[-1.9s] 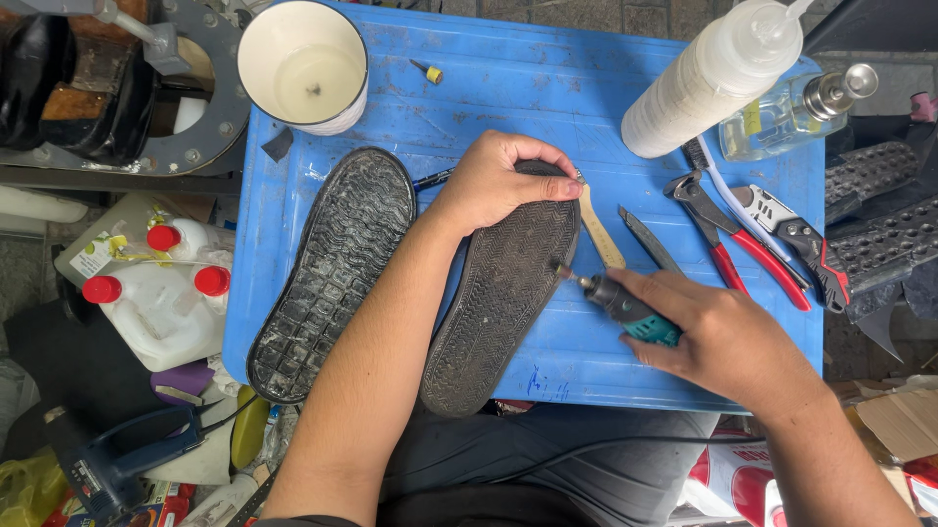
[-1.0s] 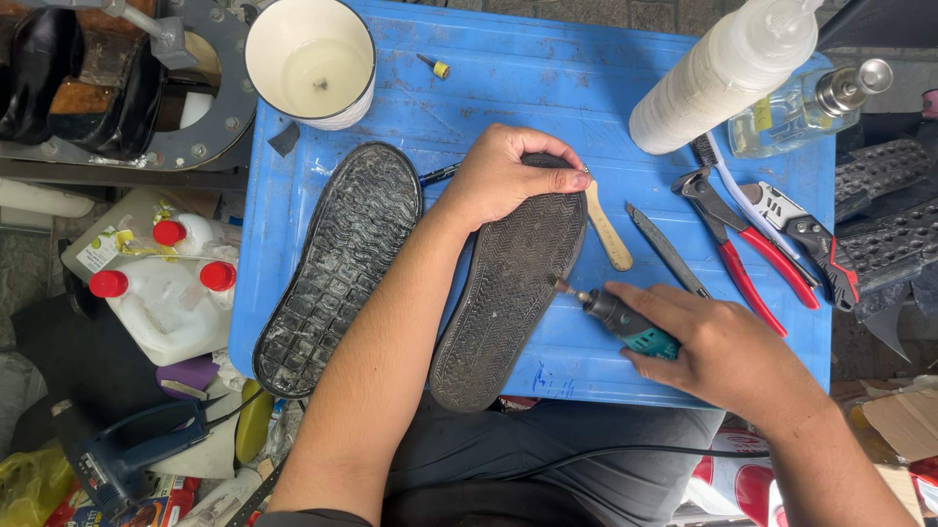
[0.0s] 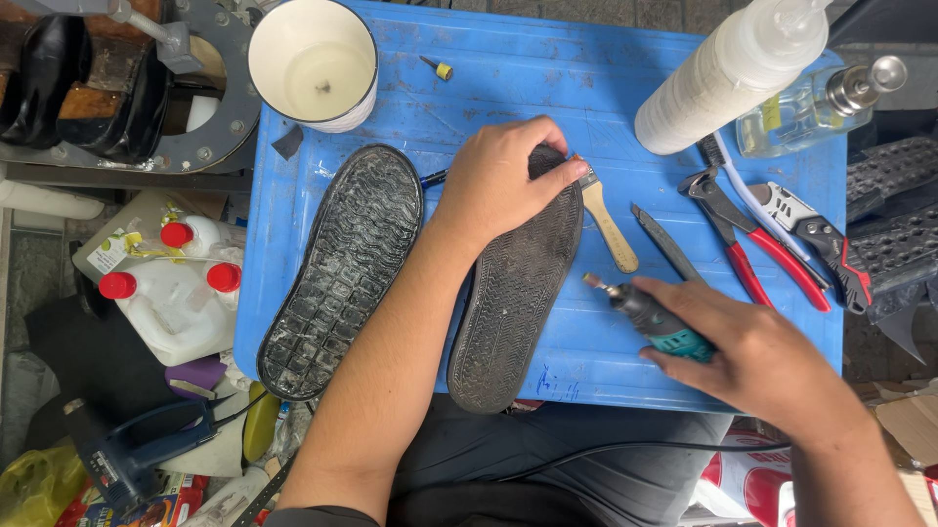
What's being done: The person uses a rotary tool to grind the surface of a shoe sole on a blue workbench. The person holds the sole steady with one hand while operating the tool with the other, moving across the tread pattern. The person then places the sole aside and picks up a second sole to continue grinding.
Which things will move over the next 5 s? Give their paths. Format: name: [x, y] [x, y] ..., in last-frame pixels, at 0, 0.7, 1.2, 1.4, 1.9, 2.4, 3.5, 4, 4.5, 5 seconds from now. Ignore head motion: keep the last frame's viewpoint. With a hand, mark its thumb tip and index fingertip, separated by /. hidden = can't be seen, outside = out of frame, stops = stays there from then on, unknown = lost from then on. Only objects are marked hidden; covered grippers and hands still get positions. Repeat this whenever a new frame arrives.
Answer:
teal and black rotary tool: [657, 322] [640, 320] [633, 336] [633, 323] [628, 327] [628, 347] [617, 368] [621, 352] [621, 366] [625, 372]
left hand: [587, 172]/[562, 155] [615, 236]/[576, 218] [607, 230]/[582, 218] [606, 230]/[581, 218] [602, 230]/[579, 219] [604, 229]/[581, 216] [605, 224]/[580, 211] [606, 215]/[583, 207] [601, 197]/[574, 191] [601, 199]/[574, 189]
right hand: [644, 366]/[635, 278] [637, 361]/[627, 288] [633, 379]/[603, 296] [629, 364]/[607, 287] [627, 370]/[604, 286] [622, 391]/[598, 308] [625, 411]/[585, 328] [624, 390]/[598, 318] [626, 409]/[589, 328] [632, 415]/[595, 335]

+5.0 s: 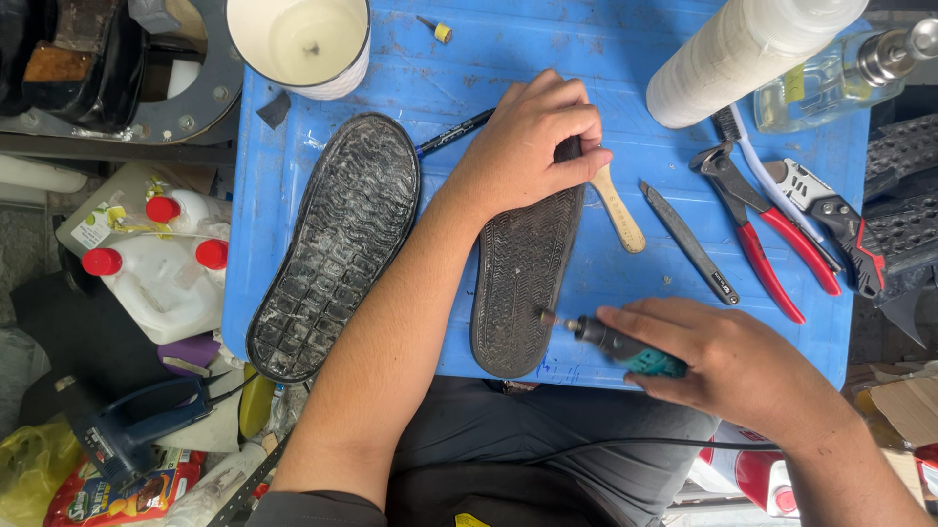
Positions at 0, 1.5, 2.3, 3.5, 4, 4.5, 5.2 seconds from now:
teal and black rotary tool: [627, 348] [683, 310] [671, 307] [682, 313] [661, 317] [673, 364] [682, 312]
dark fine-tread shoe sole: [526, 242] [534, 212] [521, 208] [529, 209] [527, 207] [531, 200] [536, 187]
left hand: [609, 166]/[580, 154] [627, 225]/[610, 213] [625, 211]/[594, 202] [624, 219]/[600, 209] [624, 218]/[599, 210] [610, 215]/[593, 202] [635, 204]/[607, 192]
right hand: [633, 392]/[598, 311] [679, 359]/[665, 275] [672, 355]/[637, 270] [672, 360]/[653, 274] [667, 365]/[625, 279] [681, 414]/[635, 327] [672, 358]/[649, 273]

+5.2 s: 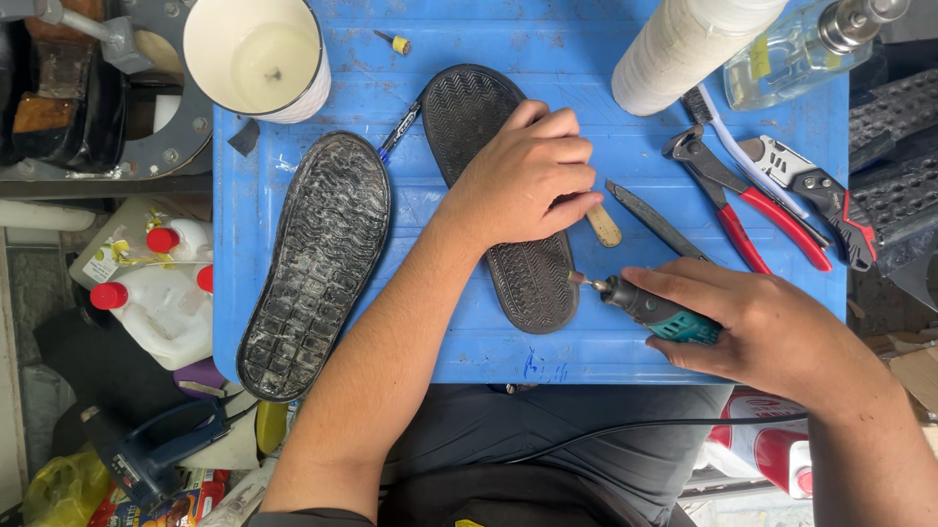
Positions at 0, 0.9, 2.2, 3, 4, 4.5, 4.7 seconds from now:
teal and black rotary tool: [657, 312] [652, 326] [655, 333] [764, 330] [755, 360] [744, 331] [725, 330]
dark fine-tread shoe sole: [503, 199] [505, 199] [507, 202] [527, 241] [544, 283] [500, 262] [500, 217]
black shoe sole with whitish grid pattern: [318, 265] [318, 265] [318, 265] [318, 265] [306, 279] [270, 309] [270, 309]
left hand: [602, 207]/[573, 197] [600, 205]/[567, 200] [600, 200]/[569, 195] [639, 181]/[570, 204] [355, 322]/[251, 243] [545, 326]/[588, 233] [517, 277]/[590, 234]
right hand: [652, 358]/[620, 275] [658, 374]/[611, 292] [660, 382]/[623, 299] [734, 374]/[752, 287] [751, 365]/[734, 290] [718, 361]/[730, 278] [704, 374]/[705, 288]

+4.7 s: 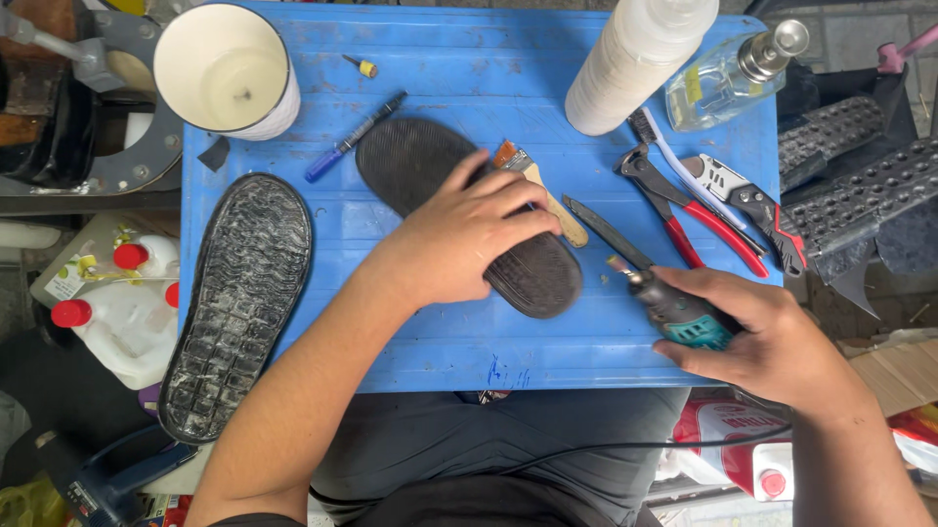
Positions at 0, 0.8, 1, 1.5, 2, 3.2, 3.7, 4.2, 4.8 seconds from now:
teal and black rotary tool: [683, 315] [637, 324] [635, 314] [636, 316] [635, 315] [634, 328] [635, 320] [635, 319] [636, 328]
left hand: [486, 272]/[551, 227] [489, 320]/[555, 242] stops
right hand: [666, 359]/[663, 275] [630, 374]/[601, 290] [628, 362]/[608, 281] [627, 365]/[609, 283] [627, 363]/[608, 281] [632, 371]/[608, 292] [625, 365]/[612, 286] [621, 364]/[610, 281] [630, 371]/[607, 288]

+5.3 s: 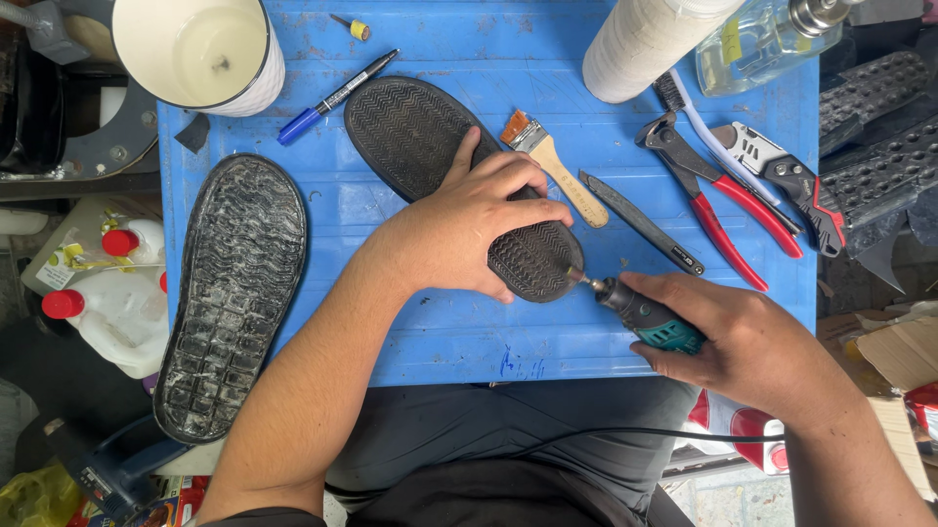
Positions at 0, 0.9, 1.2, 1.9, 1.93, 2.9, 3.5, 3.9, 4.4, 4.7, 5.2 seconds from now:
teal and black rotary tool: [646, 316] [659, 308] [655, 313] [648, 312] [652, 308] [654, 302] [643, 314] [716, 302] [736, 284] [679, 272] [644, 250]
dark fine-tread shoe sole: [465, 189] [458, 191] [458, 192] [456, 192] [456, 193] [462, 192] [460, 193] [461, 196] [510, 271] [476, 289] [470, 291]
left hand: [499, 311]/[570, 223] [529, 298]/[564, 196] [529, 299]/[564, 197] [529, 299]/[563, 196] [530, 298]/[563, 196] [535, 296]/[567, 195] [533, 294]/[567, 193] [535, 271]/[559, 166] [586, 254]/[544, 135] [553, 274]/[570, 169] [542, 276]/[565, 180]
right hand: [641, 360]/[626, 277] [645, 351]/[642, 271] [642, 359]/[636, 278] [634, 356]/[634, 275] [635, 354]/[636, 272] [640, 344]/[643, 264] [635, 360]/[627, 276] [682, 335]/[707, 250] [698, 316]/[739, 232] [664, 316]/[665, 231] [637, 289]/[623, 210]

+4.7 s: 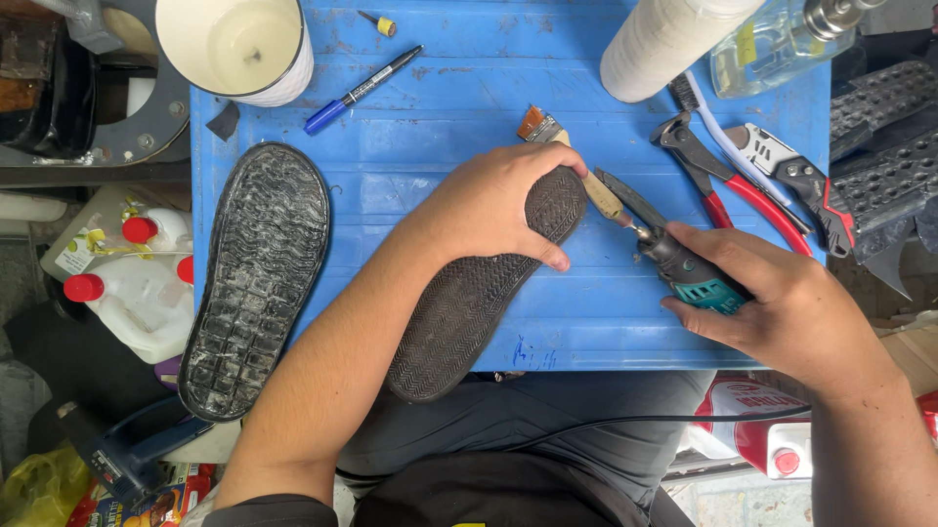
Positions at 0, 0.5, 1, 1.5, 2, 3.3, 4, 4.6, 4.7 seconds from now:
teal and black rotary tool: [689, 271] [654, 248] [650, 256] [645, 254] [616, 283] [614, 280] [605, 288] [618, 284] [613, 285]
left hand: [561, 271]/[581, 167] [551, 273]/[575, 177] [547, 273]/[575, 175] [556, 243]/[571, 179] [565, 169]/[569, 167] [558, 159]/[565, 155] [558, 153]/[566, 149] [573, 194]/[553, 156] [574, 193]/[554, 154]
right hand: [673, 315]/[676, 230] [646, 287]/[634, 207] [640, 295]/[625, 217] [632, 296]/[622, 217] [620, 321]/[602, 247] [607, 317]/[593, 236] [602, 326]/[584, 246] [617, 324]/[598, 239] [611, 327]/[593, 243]

